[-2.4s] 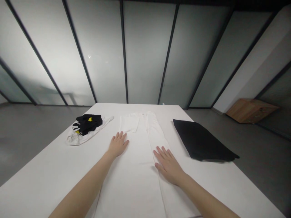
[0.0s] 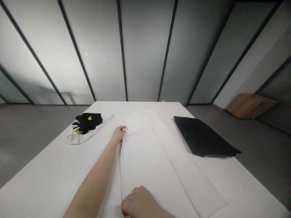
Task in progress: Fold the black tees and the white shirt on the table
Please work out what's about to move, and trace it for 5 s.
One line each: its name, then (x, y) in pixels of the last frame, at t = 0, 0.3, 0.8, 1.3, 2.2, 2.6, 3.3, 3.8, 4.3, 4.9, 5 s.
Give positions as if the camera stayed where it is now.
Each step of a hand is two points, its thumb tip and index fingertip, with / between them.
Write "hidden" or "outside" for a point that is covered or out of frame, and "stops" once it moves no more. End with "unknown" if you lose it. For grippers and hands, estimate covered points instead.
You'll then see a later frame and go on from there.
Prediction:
white shirt: (152, 160) (152, 160) (144, 159) (137, 158) (144, 158) (145, 159) (143, 155) (142, 152) (141, 151) (139, 140) (139, 141)
left hand: (123, 132)/(126, 128) (123, 132)/(126, 127) (116, 134)/(116, 128) (114, 126)/(115, 125) (131, 131)/(134, 131) (134, 132)/(134, 130) (141, 133)/(137, 126) (140, 130)/(135, 122) (143, 140)/(136, 132) (139, 129)/(138, 125) (137, 128)/(136, 128)
right hand: outside/(125, 216) (131, 216)/(134, 216) outside (147, 212)/(141, 213) (168, 202)/(163, 201) (169, 206)/(161, 200) (156, 202)/(153, 192) (154, 186)/(157, 192) (149, 174)/(145, 161) (147, 173)/(143, 163) (148, 174)/(143, 163)

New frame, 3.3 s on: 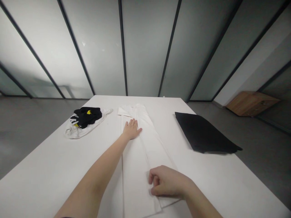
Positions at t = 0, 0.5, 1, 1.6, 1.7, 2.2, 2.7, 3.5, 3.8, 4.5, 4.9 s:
white shirt: (143, 150) (142, 147) (141, 147) (139, 136) (139, 136) (138, 142) (138, 143) (139, 142) (138, 141) (137, 122) (138, 118)
left hand: (141, 129)/(137, 121) (140, 125)/(135, 117) (143, 135)/(136, 127) (140, 125)/(138, 120) (137, 124)/(136, 123) (135, 137)/(134, 130) (136, 130)/(134, 131) (130, 161)/(128, 151) (133, 198)/(134, 167) (136, 145)/(136, 133) (138, 137)/(136, 126)
right hand: (156, 196)/(152, 186) (154, 181)/(157, 186) (148, 168)/(145, 156) (147, 168)/(143, 158) (147, 168)/(143, 158) (144, 178)/(145, 177) (138, 202)/(137, 185) (135, 202)/(137, 185) (135, 196)/(136, 162) (136, 144)/(139, 131) (136, 136)/(139, 125)

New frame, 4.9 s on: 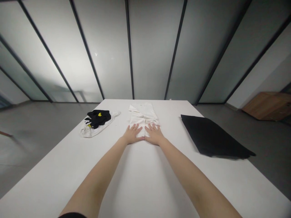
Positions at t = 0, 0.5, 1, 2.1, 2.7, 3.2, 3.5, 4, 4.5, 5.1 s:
white shirt: (144, 120) (145, 136) (145, 137) stops
left hand: (144, 139)/(142, 128) (141, 176)/(141, 163) (128, 178)/(133, 176) (127, 178)/(127, 177) (139, 175)/(141, 175) (143, 171)/(143, 170) (144, 166)/(146, 155) (148, 141)/(146, 133) (148, 133)/(144, 127) (141, 139)/(138, 132)
right hand: (142, 137)/(145, 127) (150, 180)/(149, 156) (150, 173)/(148, 176) (149, 176)/(148, 175) (150, 174)/(147, 173) (151, 173)/(147, 174) (150, 174)/(148, 176) stops

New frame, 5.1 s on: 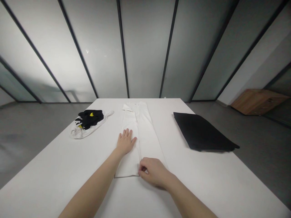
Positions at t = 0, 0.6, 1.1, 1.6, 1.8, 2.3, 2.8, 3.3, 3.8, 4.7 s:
white shirt: (139, 137) (139, 136) (139, 138) (139, 142) (139, 147) (140, 157) (138, 155) (137, 156) (136, 154) (136, 152)
left hand: (134, 138)/(131, 131) (135, 128)/(130, 123) (141, 133)/(138, 127) (141, 138)/(138, 130) (142, 144)/(139, 134) (143, 155)/(138, 143) (137, 130)/(134, 131) (134, 146)/(132, 138) (136, 131)/(132, 126) (139, 126)/(136, 119)
right hand: (141, 173)/(141, 174) (141, 171)/(140, 172) (142, 165)/(144, 154) (144, 160)/(144, 158) (144, 163)/(145, 164) (145, 185)/(148, 188) (140, 173)/(143, 173) (134, 216)/(124, 185) (132, 189)/(128, 167) (144, 166)/(143, 156)

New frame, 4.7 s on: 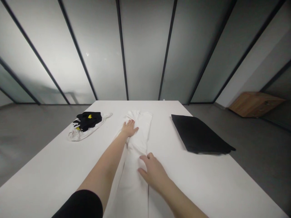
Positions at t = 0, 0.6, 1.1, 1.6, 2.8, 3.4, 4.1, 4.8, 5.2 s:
white shirt: (134, 154) (131, 153) (132, 154) (130, 155) (127, 155) (129, 154) (129, 154) (128, 158) (125, 156)
left hand: (137, 128)/(134, 122) (140, 125)/(135, 120) (140, 125)/(137, 122) (123, 148)/(121, 140) (124, 168)/(122, 152) (122, 167)/(122, 153) (119, 170)/(122, 156) (119, 167)/(116, 155) (117, 162)/(117, 146)
right hand: (142, 169)/(141, 159) (126, 198)/(120, 194) (132, 194)/(128, 187) (139, 163)/(137, 152) (141, 129)/(143, 123) (150, 126)/(152, 121) (151, 138)/(150, 134) (158, 136)/(159, 131) (158, 134)/(159, 129)

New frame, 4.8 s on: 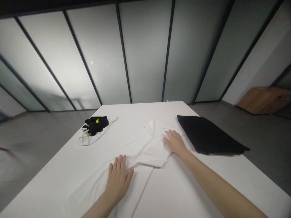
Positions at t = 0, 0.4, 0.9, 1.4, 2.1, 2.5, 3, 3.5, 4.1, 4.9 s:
white shirt: (136, 160) (134, 159) (135, 163) (134, 165) stops
left hand: (129, 170)/(125, 158) (126, 165)/(125, 150) (118, 179)/(122, 157) (145, 149)/(144, 148) (143, 148)/(143, 150) (144, 147)/(144, 149) (144, 147)/(144, 149) (144, 147)/(144, 149) (143, 148)/(144, 150) (133, 147)/(128, 140)
right hand: (166, 138)/(166, 132) (165, 135)/(165, 130) (171, 149)/(173, 141) (152, 136)/(155, 130) (170, 134)/(169, 130) (163, 129)/(163, 125) (166, 125)/(165, 125) (152, 127)/(151, 126) (157, 129)/(158, 125) (149, 137)/(150, 131)

